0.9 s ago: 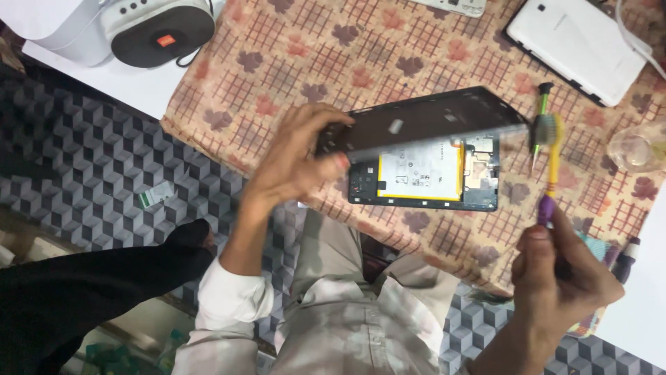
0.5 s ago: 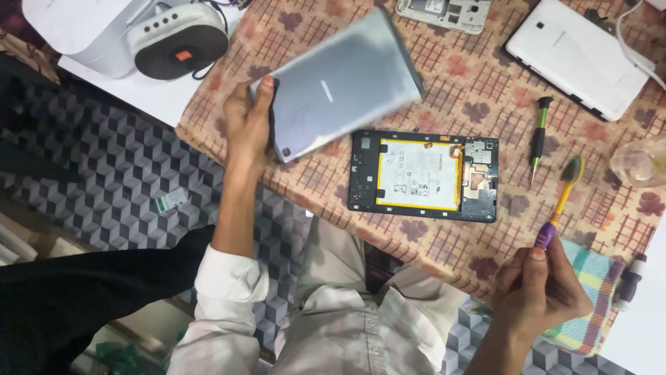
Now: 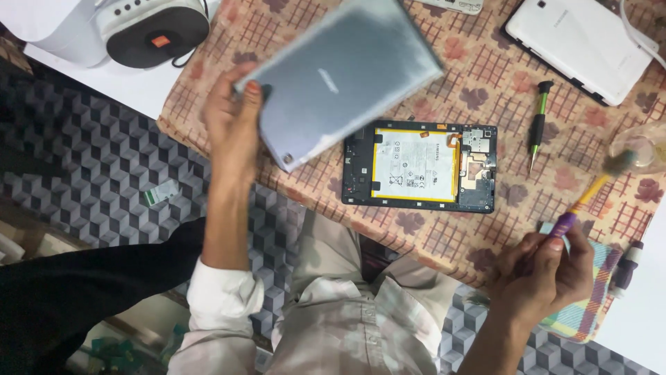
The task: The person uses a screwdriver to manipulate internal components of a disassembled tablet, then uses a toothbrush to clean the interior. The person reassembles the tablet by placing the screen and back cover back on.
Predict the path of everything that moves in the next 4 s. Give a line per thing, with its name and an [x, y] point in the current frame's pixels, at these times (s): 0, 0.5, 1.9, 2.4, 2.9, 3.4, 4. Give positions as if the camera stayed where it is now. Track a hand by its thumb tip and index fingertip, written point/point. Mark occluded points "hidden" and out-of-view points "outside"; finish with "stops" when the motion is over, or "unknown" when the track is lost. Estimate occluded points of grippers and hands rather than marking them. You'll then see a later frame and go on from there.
grey Samsung tablet back cover: [335, 79] [425, 153] [449, 183] [431, 166] [434, 168] [434, 170] [427, 176]
yellow and purple toothbrush: [575, 208] [556, 184] [590, 170] [513, 176] [518, 186] [591, 187] [582, 192]
left hand: [260, 84]/[260, 72] [371, 116]/[364, 93] [379, 219]/[364, 151] [375, 220]/[348, 171] [372, 216]/[348, 147] [378, 217]/[349, 141] [470, 145]/[477, 121]
right hand: [556, 235]/[562, 226] [484, 210]/[551, 183] [543, 182]/[544, 178] [477, 213]/[517, 174] [483, 221]/[534, 187] [534, 216]/[558, 193] [463, 220]/[498, 188]

